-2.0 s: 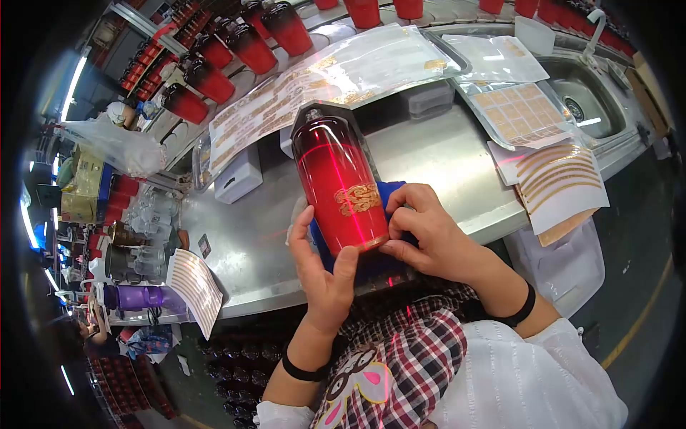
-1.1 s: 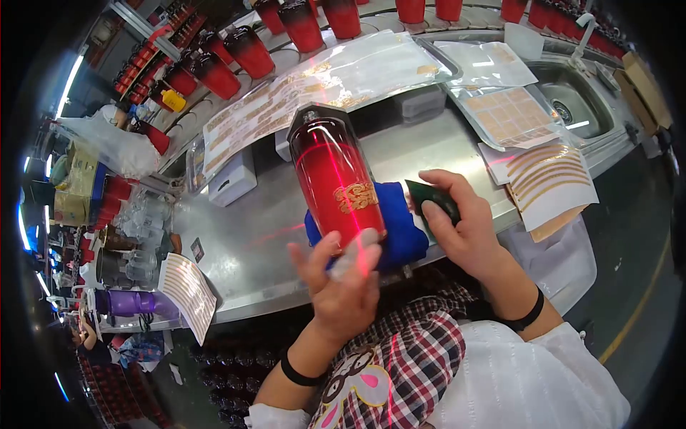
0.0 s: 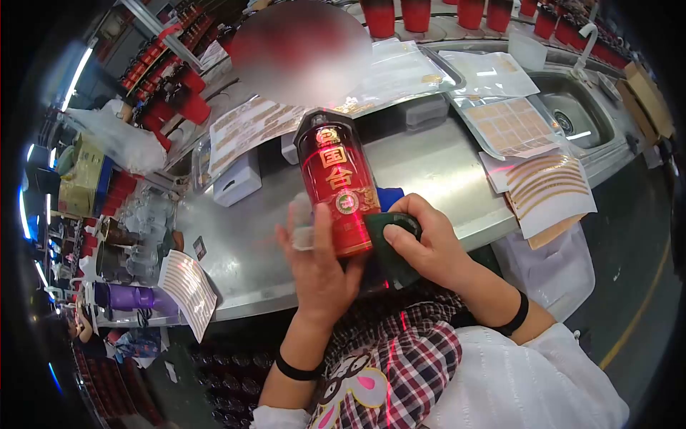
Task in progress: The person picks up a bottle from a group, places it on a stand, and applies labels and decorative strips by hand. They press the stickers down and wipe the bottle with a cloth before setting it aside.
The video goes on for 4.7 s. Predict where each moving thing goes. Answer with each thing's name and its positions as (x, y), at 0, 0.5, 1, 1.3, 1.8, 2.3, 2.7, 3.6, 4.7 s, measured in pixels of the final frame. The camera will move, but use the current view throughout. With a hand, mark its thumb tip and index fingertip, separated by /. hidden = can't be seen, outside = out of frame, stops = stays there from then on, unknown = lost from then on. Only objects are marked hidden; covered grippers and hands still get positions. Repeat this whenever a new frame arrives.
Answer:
red and black bottle with gold decorations: (337, 187) (336, 183) (339, 183) (353, 179) (341, 190) (336, 195) (341, 191) (331, 184) (324, 180)
dark green scraper: (391, 242) (392, 241) (402, 237) hidden hidden hidden hidden hidden (355, 153)
square gold character decal: hidden hidden hidden hidden hidden (542, 114) (522, 92) (318, 165) (316, 162)
left hand: (361, 244)/(320, 203) (370, 238)/(327, 190) (365, 251)/(310, 203) (374, 244)/(324, 192) (361, 253)/(310, 210) (353, 254)/(296, 215) (355, 252)/(302, 211) (366, 253)/(302, 196) (314, 161)/(302, 151)
right hand: (387, 231)/(391, 218) (388, 231)/(392, 221) (399, 228)/(404, 214) (500, 193)/(486, 167) (538, 99)/(518, 94) (541, 110)/(548, 111) (523, 88)/(525, 87) (342, 169)/(352, 168) (347, 195)/(333, 156)

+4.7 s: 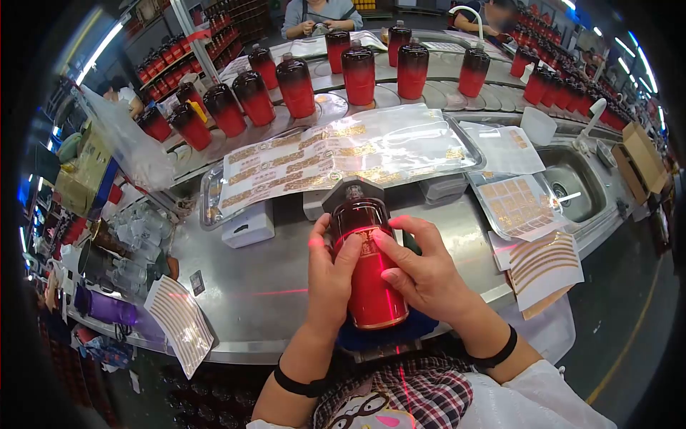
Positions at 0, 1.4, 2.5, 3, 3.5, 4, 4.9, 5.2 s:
red and black bottle with gold decorations: (368, 261) (373, 260) (370, 262) (370, 262) (376, 261) (368, 271) outside outside
red and black bottle: hidden hidden hidden hidden hidden (421, 69) (342, 89) (298, 105)
dark green scraper: (398, 237) hidden (362, 194) (446, 272) (497, 197) hidden hidden hidden
square gold character decal: (364, 243) (370, 241) (367, 241) (367, 241) (367, 259) (367, 276) outside hidden
left hand: (355, 237)/(334, 217) (364, 245)/(334, 218) (323, 259)/(316, 234) (385, 306)/(384, 253) (384, 265)/(384, 230) (361, 203)/(363, 209) outside outside
right hand: (383, 275)/(377, 238) (407, 251)/(404, 219) (362, 214)/(364, 202) (444, 269)/(446, 257) (508, 213)/(496, 192) (416, 41)/(434, 41) (372, 249)/(377, 234) (392, 211)/(399, 200)

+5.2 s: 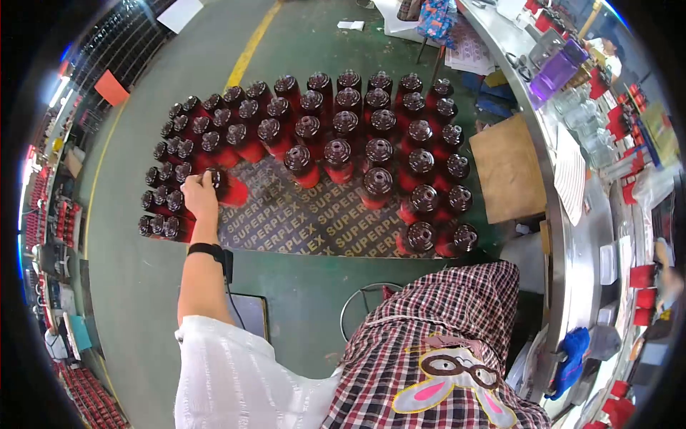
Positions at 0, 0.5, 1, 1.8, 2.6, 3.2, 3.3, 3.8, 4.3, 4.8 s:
red and black bottle with gold decorations: (223, 187) (217, 179) (321, 165) hidden hidden hidden hidden hidden hidden hidden
red and black bottle: (647, 298) (648, 270) (634, 373) (600, 353) (604, 355) (609, 351) (607, 353) stops
left hand: (209, 172)/(199, 178) (206, 163)/(194, 173) (320, 119)/(314, 102) (580, 367)/(613, 344) (581, 369)/(608, 336) unknown
right hand: (584, 349)/(584, 353) (632, 370)/(631, 372) unknown

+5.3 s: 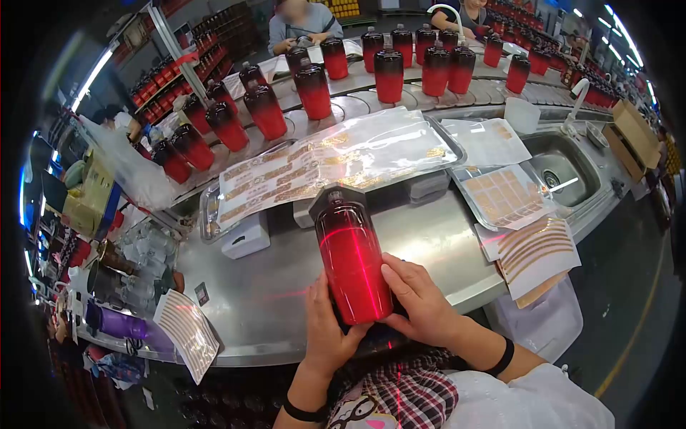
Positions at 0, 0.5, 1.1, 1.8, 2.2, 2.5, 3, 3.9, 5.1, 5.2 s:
red and black bottle: (353, 263) (353, 261) (353, 264) (353, 263) (354, 263) (345, 274) (334, 284) (345, 271) stops
left hand: (377, 319)/(322, 270) (380, 322)/(320, 266) (375, 319)/(320, 270) (374, 323)/(320, 269) (372, 318)/(318, 271) (366, 313)/(311, 275) (332, 307)/(301, 286) (368, 300)/(319, 271) (367, 312)/(313, 273) (372, 310)/(317, 268)
right hand: (384, 316)/(382, 267) (404, 305)/(395, 264) (502, 154)/(484, 150) (423, 132)/(409, 132) (529, 146)/(523, 143) (507, 132)/(498, 120) (498, 131)/(498, 126) (496, 119)/(499, 115) stops

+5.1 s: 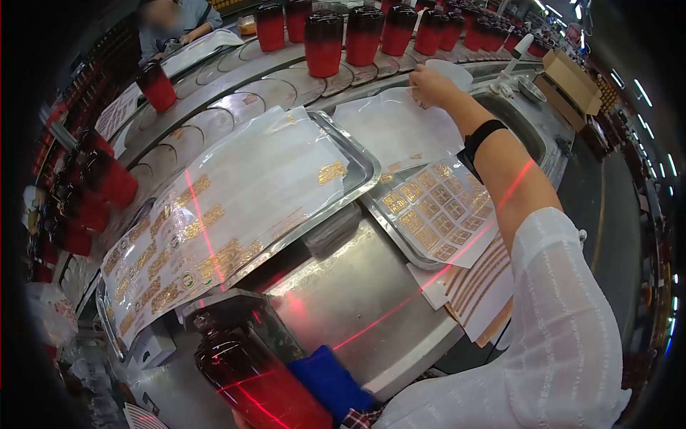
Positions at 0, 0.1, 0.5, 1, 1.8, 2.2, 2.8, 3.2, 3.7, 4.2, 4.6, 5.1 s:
red and black bottle: (260, 386) (260, 387) (261, 386) (261, 386) (263, 387) (264, 381) (262, 401) stops
long gold logo and character decal: (421, 101) (421, 100) (421, 100) (418, 97) (408, 92) (380, 133) (266, 407) (254, 405) (248, 391) stops
left hand: outside/(229, 399) outside/(229, 398) (308, 428)/(229, 400) (302, 422)/(231, 394) (312, 426)/(230, 397) (308, 426)/(230, 398) outside/(228, 415) outside/(210, 382) (249, 409)/(205, 359) (246, 416)/(203, 361) (251, 416)/(205, 361) (253, 410)/(204, 360)
right hand: (413, 88)/(414, 87) (413, 89)/(413, 87) (413, 89)/(416, 89) (418, 88)/(416, 86) (399, 82)/(400, 78) (373, 120)/(377, 118) (273, 335)/(293, 317) (233, 384)/(238, 371) (225, 377)/(235, 363) stops

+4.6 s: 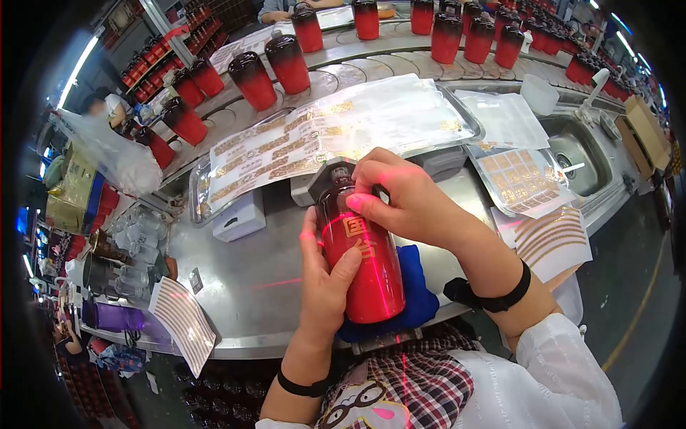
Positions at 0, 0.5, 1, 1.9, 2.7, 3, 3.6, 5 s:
dark green scraper: (381, 194) (379, 192) (389, 209) (406, 240) hidden hidden hidden (375, 213)
left hand: (357, 248)/(322, 208) (358, 247)/(320, 208) (358, 246)/(319, 209) (349, 242)/(323, 208) (368, 253)/(351, 191) (355, 225)/(341, 176) (345, 211)/(336, 172) (336, 287)/(312, 241)
right hand: (355, 202)/(368, 194) (353, 201)/(367, 191) (375, 208)/(366, 183) (383, 279)/(371, 237) (376, 270)/(369, 218) (376, 269)/(369, 219) (377, 268)/(371, 219) (376, 228)/(370, 209)

